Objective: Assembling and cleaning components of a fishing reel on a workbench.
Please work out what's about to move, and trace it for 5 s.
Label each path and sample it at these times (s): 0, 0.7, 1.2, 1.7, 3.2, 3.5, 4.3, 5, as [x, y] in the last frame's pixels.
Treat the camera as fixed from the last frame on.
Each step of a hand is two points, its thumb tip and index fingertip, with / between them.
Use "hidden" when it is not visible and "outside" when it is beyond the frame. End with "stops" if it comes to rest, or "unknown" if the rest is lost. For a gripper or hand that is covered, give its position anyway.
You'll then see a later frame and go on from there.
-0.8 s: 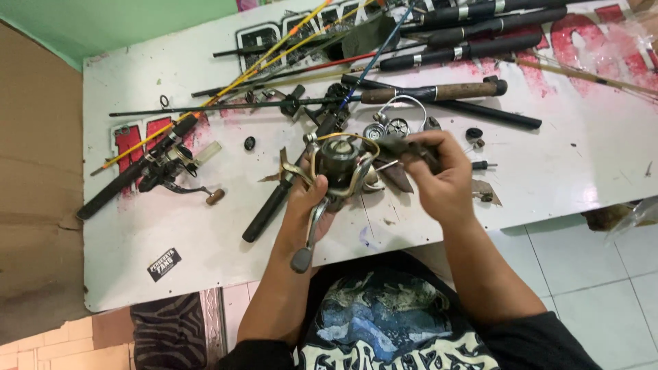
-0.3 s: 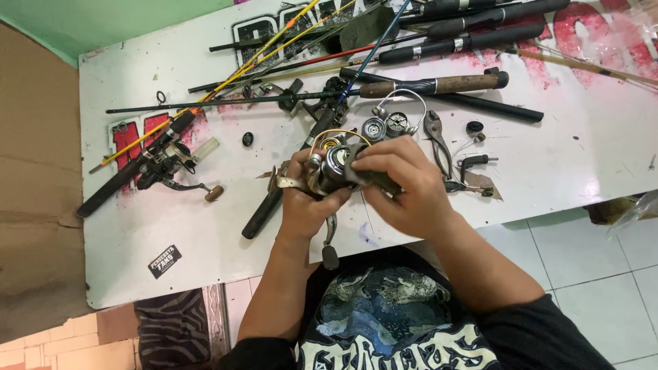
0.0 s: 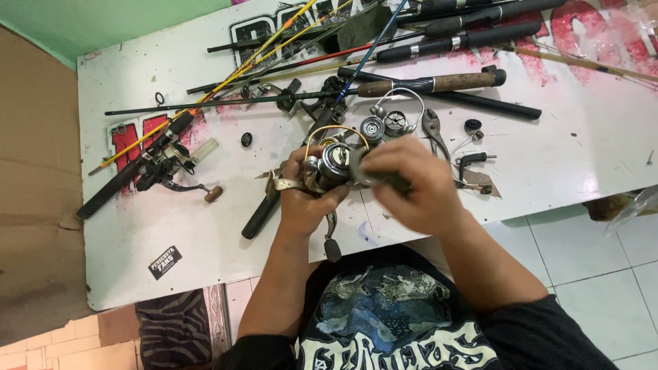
silver spinning reel with gold bail: [331, 171] [335, 184] [343, 185] [344, 189] [342, 187] [348, 192] [335, 179] [332, 170]
small dark gray cleaning cloth: [374, 172] [358, 177] [408, 162] [379, 152] [378, 165] [380, 161] [388, 171] [370, 182]
left hand: [351, 187]/[325, 152] [360, 193]/[345, 165] [359, 200]/[343, 169] [359, 207]/[334, 176] [354, 196]/[347, 177] [353, 199]/[350, 179] [336, 194]/[333, 161] [337, 184]/[327, 164]
right hand: [372, 177]/[363, 168] [363, 192]/[348, 190] [376, 165]/[375, 158] [351, 159]/[353, 157] [349, 173]/[350, 168] [352, 170]/[352, 166] [370, 150]/[364, 143] [358, 178]/[350, 169]

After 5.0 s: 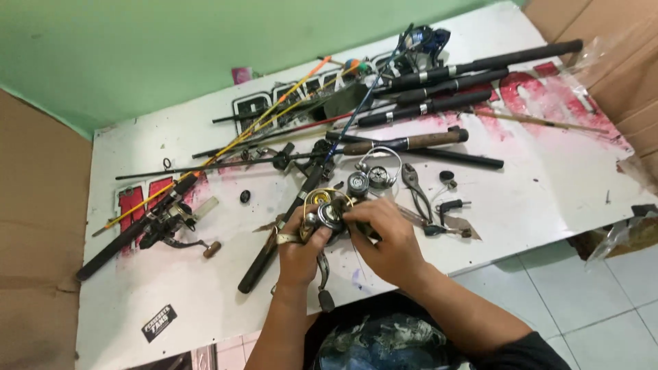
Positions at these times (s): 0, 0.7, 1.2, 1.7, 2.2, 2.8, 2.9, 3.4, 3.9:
silver spinning reel with gold bail: [327, 217] [321, 213] [317, 220] [323, 228] [324, 241] [319, 228] [323, 234] [322, 231] [327, 234]
small dark gray cleaning cloth: [361, 226] [355, 228] [352, 240] [358, 215] [369, 206] [348, 237] [362, 240] [338, 217] [324, 212]
left hand: [331, 230]/[322, 212] [328, 227]/[320, 209] [324, 231]/[315, 211] [335, 240]/[321, 218] [325, 251]/[322, 223] [320, 233]/[317, 214] stops
right hand: [350, 223]/[343, 215] [343, 221]/[338, 220] [339, 231]/[335, 231] [359, 213]/[355, 206] [364, 204]/[356, 192] [339, 253]/[330, 239] [355, 242]/[347, 223] [347, 229]/[333, 219] [349, 232]/[347, 203]

